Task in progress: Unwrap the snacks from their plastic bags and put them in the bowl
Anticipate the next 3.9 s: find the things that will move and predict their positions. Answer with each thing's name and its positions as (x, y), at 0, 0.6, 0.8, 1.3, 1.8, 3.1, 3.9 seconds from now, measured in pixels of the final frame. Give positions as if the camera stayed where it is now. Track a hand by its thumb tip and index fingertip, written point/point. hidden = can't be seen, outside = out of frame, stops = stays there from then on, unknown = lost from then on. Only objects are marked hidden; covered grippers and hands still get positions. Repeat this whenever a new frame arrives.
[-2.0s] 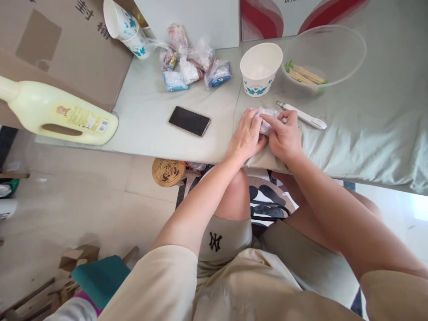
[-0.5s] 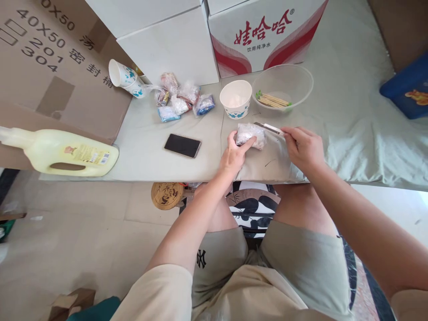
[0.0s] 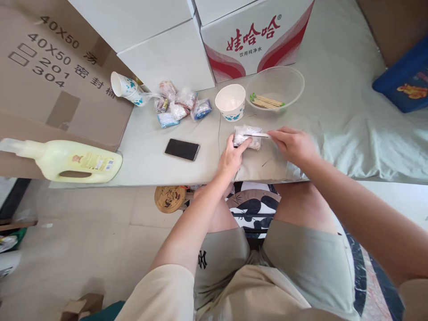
white utility knife: (263, 136) (302, 139) stops
maroon and white wafer packet: (247, 137) (246, 139) (247, 139) (237, 136) (230, 140) (231, 137) (236, 145)
clear plastic bag: (247, 137) (246, 139) (247, 139) (236, 136) (224, 139) (233, 139) (233, 151)
left hand: (240, 151)/(249, 140) (247, 150)/(247, 141) (250, 152)/(246, 142) (230, 133)/(229, 132) (210, 129)/(209, 128) (218, 149)/(217, 151) (223, 138)/(221, 141)
right hand: (274, 138)/(266, 137) (269, 134)/(264, 127) (261, 132)/(255, 126) (247, 129)/(243, 126) (243, 138)/(239, 138) (252, 140)/(249, 143) (247, 153)/(240, 139)

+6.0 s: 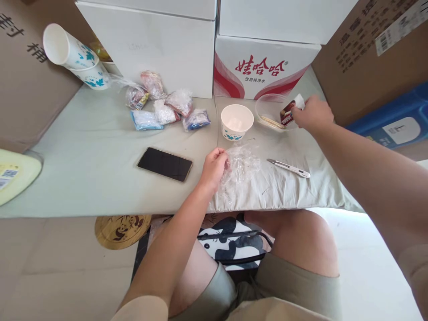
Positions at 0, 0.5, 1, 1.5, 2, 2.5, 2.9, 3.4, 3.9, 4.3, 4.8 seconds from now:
clear plastic bag: (241, 169) (240, 165) (230, 175) (235, 172) (242, 167) (237, 170) (233, 169) (245, 163) (245, 162) (248, 158) (243, 154)
left hand: (227, 156)/(227, 158) (227, 156)/(227, 158) (231, 160)/(229, 162) (219, 147)/(216, 148) (220, 150)/(212, 146) (217, 162)/(218, 141) (207, 145)/(204, 132) (240, 196)/(246, 185) (228, 167)/(222, 154) (211, 148)/(211, 153) (199, 145)/(199, 149)
right hand: (292, 107)/(302, 108) (285, 108)/(295, 108) (264, 165)/(255, 151) (260, 178)/(257, 179) (268, 190)/(271, 193) (263, 192)/(266, 195) (263, 192)/(267, 194) (267, 176)/(266, 178) (268, 162)/(269, 165) (280, 157)/(284, 145) (280, 157)/(274, 161)

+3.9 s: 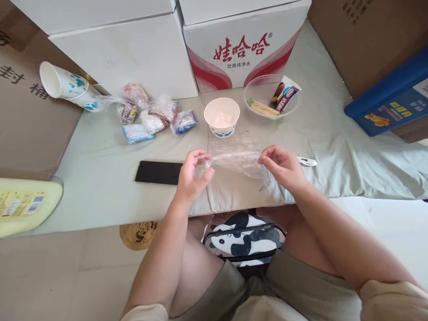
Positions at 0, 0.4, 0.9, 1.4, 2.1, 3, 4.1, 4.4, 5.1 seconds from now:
clear plastic bag: (233, 161) (235, 157) (228, 153) (232, 161) (228, 166) (236, 172) (231, 187) (231, 185) (234, 173)
left hand: (214, 169)/(208, 156) (194, 152)/(196, 157) (181, 152)/(183, 155) (197, 155)/(196, 158) (190, 158)/(186, 153) (201, 170)/(202, 170) (213, 172)/(214, 173) (213, 169)/(213, 167) (206, 164)/(196, 154)
right hand: (258, 158)/(261, 160) (270, 151)/(276, 135) (268, 152)/(265, 156) (271, 146)/(270, 153) (270, 152)/(269, 153) (269, 151)/(266, 150) (247, 172)/(242, 162) (249, 167)/(247, 167) (257, 158)/(258, 165)

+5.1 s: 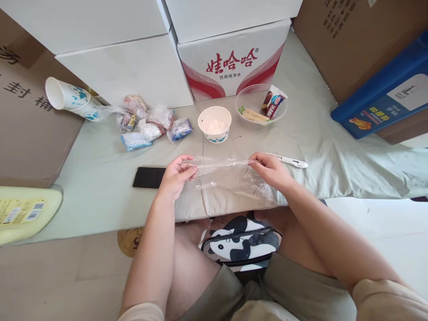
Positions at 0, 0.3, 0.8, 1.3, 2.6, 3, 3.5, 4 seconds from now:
clear plastic bag: (227, 177) (230, 186) (232, 183) (228, 174) (225, 168) (232, 165) (243, 152) (227, 158)
left hand: (200, 169)/(191, 159) (206, 168)/(199, 166) (188, 159)/(202, 153) (225, 168)/(220, 166) (228, 171)/(222, 169) (214, 160)/(212, 158) (214, 153)/(208, 150) (227, 155)/(229, 154)
right hand: (249, 162)/(250, 168) (245, 173)/(243, 167) (231, 179)/(235, 181) (238, 170)/(235, 169) (233, 173)/(234, 165) (255, 154)/(251, 156) (251, 153)/(254, 150) (235, 159)/(239, 152)

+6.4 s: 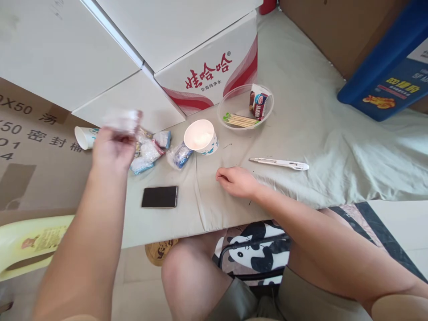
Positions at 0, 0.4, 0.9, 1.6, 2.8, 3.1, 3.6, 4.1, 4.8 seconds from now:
white utility knife: (281, 163) (281, 163) (281, 163) (274, 159) (260, 159) (254, 161) stops
brown snack packet: (123, 123) (215, 174) (216, 168) (207, 171) (220, 177) (217, 175) (223, 172) (224, 170) (228, 172)
clear plastic bag: (122, 123) (212, 176) (215, 168) (206, 172) (220, 177) (216, 175) (221, 174) (220, 172) (226, 189)
left hand: (127, 116)/(126, 125) (204, 177)/(203, 175) (221, 179)/(208, 157) (201, 173)/(202, 167) (219, 178)/(216, 175) (216, 178)/(206, 166) (187, 171)/(189, 171) (190, 174)/(193, 174) (213, 184)/(216, 182)
right hand: (221, 178)/(218, 183) (222, 170)/(221, 180) (220, 171)/(223, 168) (276, 161)/(277, 160) (264, 162)/(257, 154) (238, 187)/(227, 169) (261, 167)/(255, 165) (259, 164)/(256, 166) (251, 175)/(255, 176)

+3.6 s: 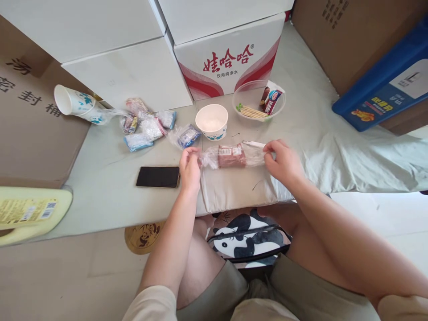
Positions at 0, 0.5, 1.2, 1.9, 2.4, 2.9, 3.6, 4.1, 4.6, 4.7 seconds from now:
brown snack packet: (231, 156) (232, 154) (234, 158) (241, 162) (243, 158) (283, 103) (263, 102) (266, 101) stops
clear plastic bag: (230, 157) (229, 155) (231, 173) (240, 175) (227, 178) (226, 168) (224, 177) (221, 184) (237, 175) (252, 166)
left hand: (195, 151)/(196, 152) (197, 155)/(200, 155) (218, 167)/(220, 166) (209, 159)/(207, 161) (208, 158)/(209, 162) (199, 156)/(201, 159) (204, 158)/(205, 163) (203, 171)/(217, 169) (198, 147)/(209, 150) (215, 158)/(215, 145)
right hand: (267, 155)/(261, 153) (266, 152)/(262, 154) (256, 162)/(257, 165) (247, 167)/(244, 158) (248, 164)/(240, 152) (286, 108)/(283, 99) (266, 100)/(267, 94) (241, 168)/(240, 141) (258, 148)/(263, 152) (272, 140)/(278, 143)

